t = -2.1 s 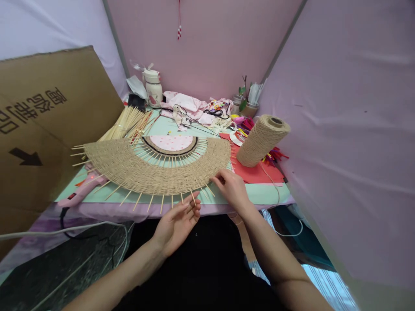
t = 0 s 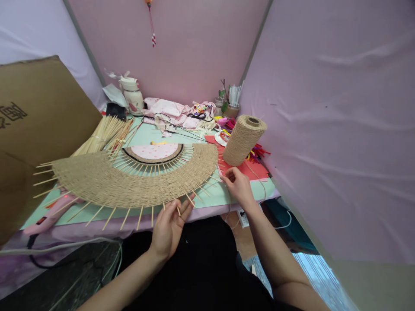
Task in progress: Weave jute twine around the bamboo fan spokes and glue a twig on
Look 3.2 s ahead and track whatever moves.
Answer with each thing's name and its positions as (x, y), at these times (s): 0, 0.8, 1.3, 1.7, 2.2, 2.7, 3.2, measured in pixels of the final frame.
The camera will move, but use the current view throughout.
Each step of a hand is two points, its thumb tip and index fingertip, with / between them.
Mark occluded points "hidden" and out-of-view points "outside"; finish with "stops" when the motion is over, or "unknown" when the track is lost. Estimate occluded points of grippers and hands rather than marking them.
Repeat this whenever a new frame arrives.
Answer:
woven jute fan with bamboo spokes: (139, 186) (136, 187) (135, 187) (139, 187) (164, 189) (171, 193) (171, 184)
loose strand of jute twine: (221, 177) (215, 160) (223, 164) (221, 163) (221, 163) (219, 167) (213, 165)
left hand: (178, 199)/(180, 209) (179, 202)/(178, 210) (188, 232)/(197, 228) (218, 172)/(212, 170) (212, 140)/(205, 141) (212, 144)/(212, 144) (216, 138)/(216, 140)
right hand: (221, 176)/(225, 177) (216, 165)/(214, 164) (224, 164)/(224, 165) (221, 162)/(220, 164) (221, 162)/(220, 165) (219, 166)/(218, 169) (213, 166)/(210, 167)

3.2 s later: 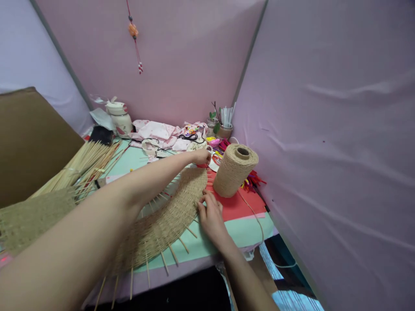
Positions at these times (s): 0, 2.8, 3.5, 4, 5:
woven jute fan with bamboo spokes: (146, 232) (116, 239) (141, 236) (140, 234) (128, 237)
loose strand of jute twine: (200, 201) (202, 197) (208, 194) (207, 201) (245, 226)
left hand: (207, 163)/(208, 165) (157, 150)/(157, 142) (192, 165)/(185, 169) (191, 169)/(184, 170) (194, 73)/(177, 95)
right hand: (200, 202)/(197, 204) (204, 198)/(204, 201) (210, 194)/(209, 197) (208, 200)/(209, 204) (249, 169)/(250, 176)

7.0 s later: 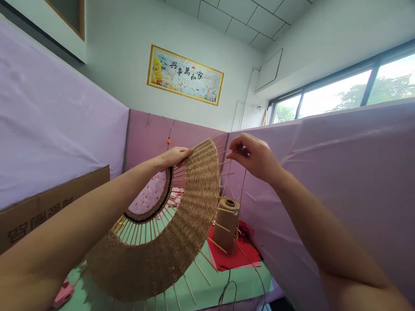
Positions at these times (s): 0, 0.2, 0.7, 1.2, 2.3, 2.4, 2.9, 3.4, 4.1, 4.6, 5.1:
woven jute fan with bamboo spokes: (172, 242) (175, 246) (181, 242) (179, 248) (182, 249) (182, 249) (182, 250) (187, 252) (179, 245) (199, 180) (197, 164)
loose strand of jute twine: (244, 181) (238, 185) (241, 188) (256, 191) (258, 193) (256, 191) (252, 185) (243, 180) (225, 181) (215, 272) (215, 272)
left hand: (198, 149)/(187, 159) (201, 151)/(190, 162) (202, 149)/(194, 162) (206, 159)/(196, 170) (211, 166)/(199, 175) (211, 167)/(199, 176) (210, 168)/(199, 176) (214, 175)/(207, 180) (223, 155)/(221, 158) (169, 100)/(172, 109) unknown
right hand: (227, 155)/(231, 152) (225, 157)/(229, 158) (234, 165)/(233, 167) (238, 153)/(245, 157) (235, 154)/(239, 156) (236, 154)/(238, 156) (233, 157)/(237, 161) (228, 155)/(229, 157) (222, 162)/(222, 162) (214, 149)/(220, 137) (205, 147)/(211, 132)

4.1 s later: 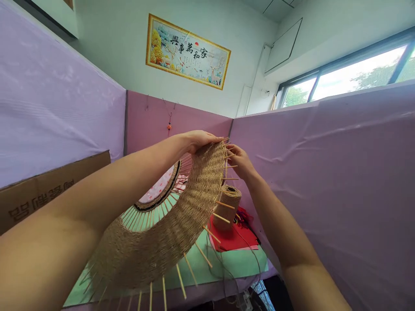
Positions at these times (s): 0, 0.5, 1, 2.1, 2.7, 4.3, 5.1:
woven jute fan with bamboo spokes: (178, 229) (199, 167) (197, 150) (184, 161) (183, 165) (203, 196) (197, 200)
loose strand of jute twine: (227, 168) (130, 241) stops
left hand: (226, 140)/(223, 143) (166, 75)/(170, 86) unknown
right hand: (224, 148)/(225, 148) (216, 133)/(223, 121) (206, 131)/(213, 115) (140, 121)/(141, 109) (159, 128)/(164, 110) (208, 176)/(210, 180) (203, 180)/(210, 186)

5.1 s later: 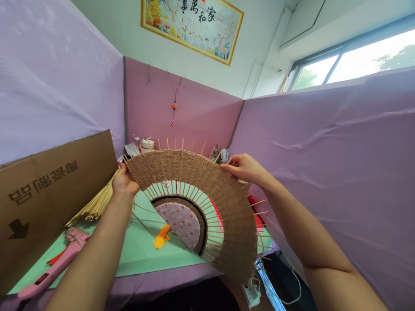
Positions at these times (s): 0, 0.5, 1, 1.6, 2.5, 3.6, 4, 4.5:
left hand: (121, 163)/(131, 161) (118, 163)/(127, 161) (119, 160)/(130, 157) (118, 159)/(124, 163) (132, 163)/(131, 164) (136, 178)/(142, 174) (136, 179)/(141, 175) unknown
right hand: (220, 166)/(225, 172) (219, 165)/(225, 168) (218, 166)/(218, 170) (216, 165)/(219, 171) (214, 165)/(217, 171) (217, 291)/(204, 282) (210, 273)/(207, 257) (202, 301)/(200, 272)

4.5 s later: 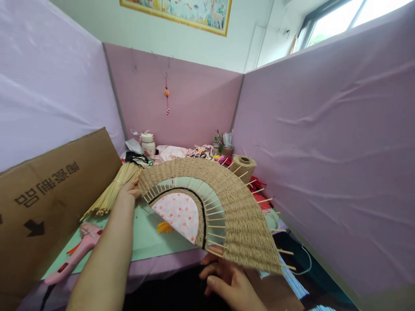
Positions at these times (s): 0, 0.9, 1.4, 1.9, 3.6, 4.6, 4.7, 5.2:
woven jute fan with bamboo spokes: (207, 175) (188, 127) (181, 127) (176, 133) (190, 126) (180, 124) (179, 125) (182, 119)
right hand: (206, 280)/(204, 254) (199, 166)/(199, 161) (195, 168)/(197, 163) (196, 169)/(198, 172) unknown

